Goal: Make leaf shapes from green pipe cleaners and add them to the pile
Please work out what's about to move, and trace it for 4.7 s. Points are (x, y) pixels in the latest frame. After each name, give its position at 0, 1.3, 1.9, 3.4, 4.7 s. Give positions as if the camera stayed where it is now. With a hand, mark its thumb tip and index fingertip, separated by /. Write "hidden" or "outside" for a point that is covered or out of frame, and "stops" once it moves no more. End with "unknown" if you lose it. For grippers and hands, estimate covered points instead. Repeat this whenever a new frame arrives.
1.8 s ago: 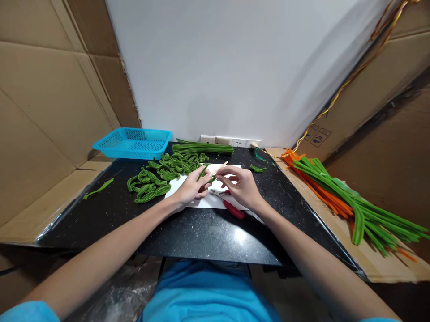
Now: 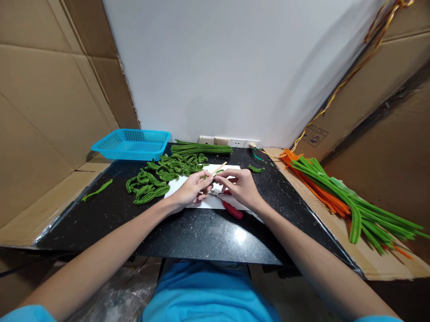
green pipe cleaner leaf: (209, 178) (208, 178) (207, 179) (202, 182) (200, 180)
right hand: (215, 177)/(214, 180) (214, 177)/(213, 183) (217, 181)/(213, 181) (217, 184)/(211, 183) (214, 186)/(213, 192)

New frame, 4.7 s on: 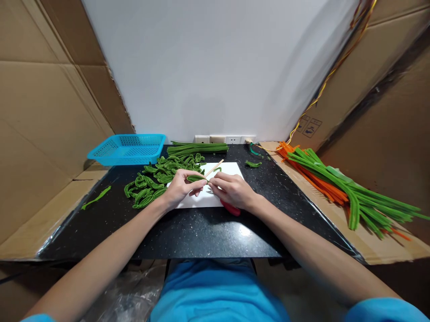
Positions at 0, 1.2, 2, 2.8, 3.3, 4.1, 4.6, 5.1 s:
green pipe cleaner leaf: (197, 180) (203, 190) (194, 183) (197, 184) (197, 186) (203, 183) (200, 184) (200, 187)
left hand: (209, 182)/(207, 183) (206, 187)/(200, 196) (209, 187)/(203, 197) (211, 186)/(210, 195) (212, 185)/(211, 195) (207, 189)/(206, 195) (213, 180)/(213, 190) (211, 183)/(214, 192)
right hand: (211, 184)/(210, 190) (218, 184)/(209, 186) (216, 192)/(209, 190) (211, 183)/(211, 191) (208, 181)/(214, 190) (204, 177)/(215, 189) (210, 174)/(218, 187) (206, 177)/(219, 188)

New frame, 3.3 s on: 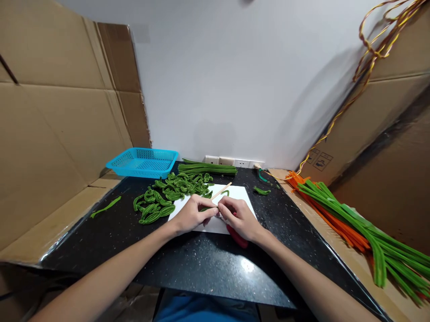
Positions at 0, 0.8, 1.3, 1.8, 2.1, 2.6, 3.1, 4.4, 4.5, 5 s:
green pipe cleaner leaf: (205, 208) (211, 206) (208, 207) (207, 210) (208, 209) (209, 207) (214, 212) (219, 201) (217, 203) (215, 207)
left hand: (221, 210)/(218, 221) (214, 213)/(212, 219) (221, 204)/(221, 215) (219, 208)/(221, 218) (219, 206)/(221, 216) (217, 203)/(208, 213) (221, 207)/(221, 217) (221, 202)/(220, 214) (222, 203)/(221, 215) (222, 208)/(214, 224)
right hand: (217, 205)/(221, 215) (213, 201)/(222, 214) (220, 199)/(226, 213) (216, 202)/(226, 214) (218, 199)/(224, 212) (221, 206)/(218, 206) (221, 207)/(221, 215) (225, 197)/(228, 206) (223, 199)/(228, 209) (223, 204)/(230, 214)

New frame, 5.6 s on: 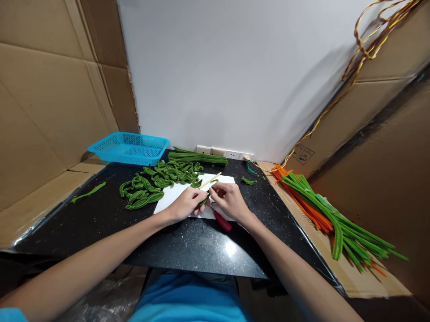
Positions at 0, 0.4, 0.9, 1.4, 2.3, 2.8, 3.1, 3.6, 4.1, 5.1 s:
green pipe cleaner leaf: (204, 199) (209, 192) (207, 190) (207, 185) (205, 183) (203, 189) (205, 186) (204, 188) (205, 189) (208, 188)
left hand: (213, 192)/(205, 208) (214, 193)/(211, 204) (213, 199)/(203, 210) (213, 193)/(206, 203) (212, 190)/(209, 192) (212, 198)/(204, 201) stops
right hand: (209, 189)/(216, 200) (212, 182)/(214, 190) (208, 186)/(213, 194) (209, 184)/(211, 192) (208, 189)/(209, 186) (205, 197)/(206, 192) (206, 193)/(208, 191) stops

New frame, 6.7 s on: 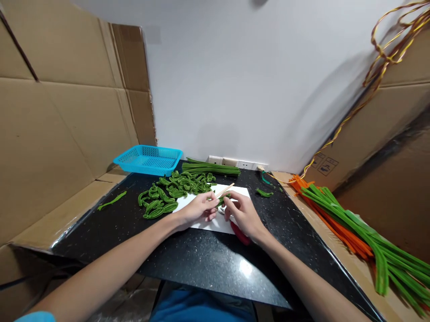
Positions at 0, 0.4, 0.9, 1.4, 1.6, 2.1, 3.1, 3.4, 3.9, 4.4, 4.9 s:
green pipe cleaner leaf: (222, 200) (219, 209) (219, 212) (213, 204) (215, 206) (218, 211) hidden hidden hidden (214, 201) (219, 204)
left hand: (223, 200)/(214, 205) (225, 203)/(218, 212) (221, 214)/(217, 223) (222, 207)/(218, 216) (223, 208)/(219, 214) (221, 213)/(214, 219) (218, 221)/(216, 230) (214, 229)/(210, 238) (222, 214)/(209, 227) (222, 203)/(219, 214) (227, 207)/(217, 220)
right hand: (223, 198)/(220, 202) (224, 207)/(219, 206) (225, 212)/(225, 219) (223, 206)/(222, 213) (224, 208)/(221, 212) (222, 212)/(223, 218) (220, 221)/(220, 224) (216, 228)/(219, 233) (219, 211)/(223, 223) (224, 200)/(226, 210) (221, 196)/(228, 214)

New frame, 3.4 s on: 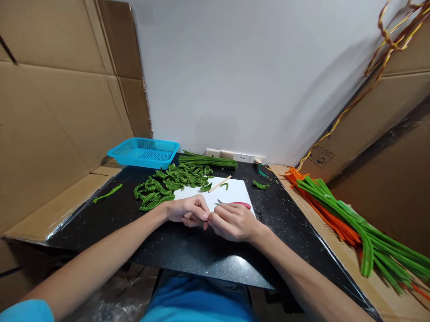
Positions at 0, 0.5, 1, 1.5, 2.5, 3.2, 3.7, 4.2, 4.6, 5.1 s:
green pipe cleaner leaf: hidden hidden (210, 192) (215, 195) (218, 194) (218, 195) (218, 197) (217, 197) (217, 196) (215, 194)
left hand: (210, 219)/(206, 227) (218, 204)/(205, 217) (218, 194)/(215, 205) (223, 198)/(213, 211) (223, 205)/(211, 210) (220, 206)/(209, 208) (223, 204)/(212, 208) (220, 201)/(214, 206) (221, 199)/(218, 195) (221, 196)/(215, 193)
right hand: (212, 218)/(215, 223) (216, 202)/(219, 214) (221, 191)/(222, 201) (217, 187)/(225, 205) (215, 191)/(223, 201) (211, 195)/(224, 209) (216, 193)/(217, 201) (216, 196)/(215, 191) (215, 196)/(218, 192) (216, 196)/(219, 192)

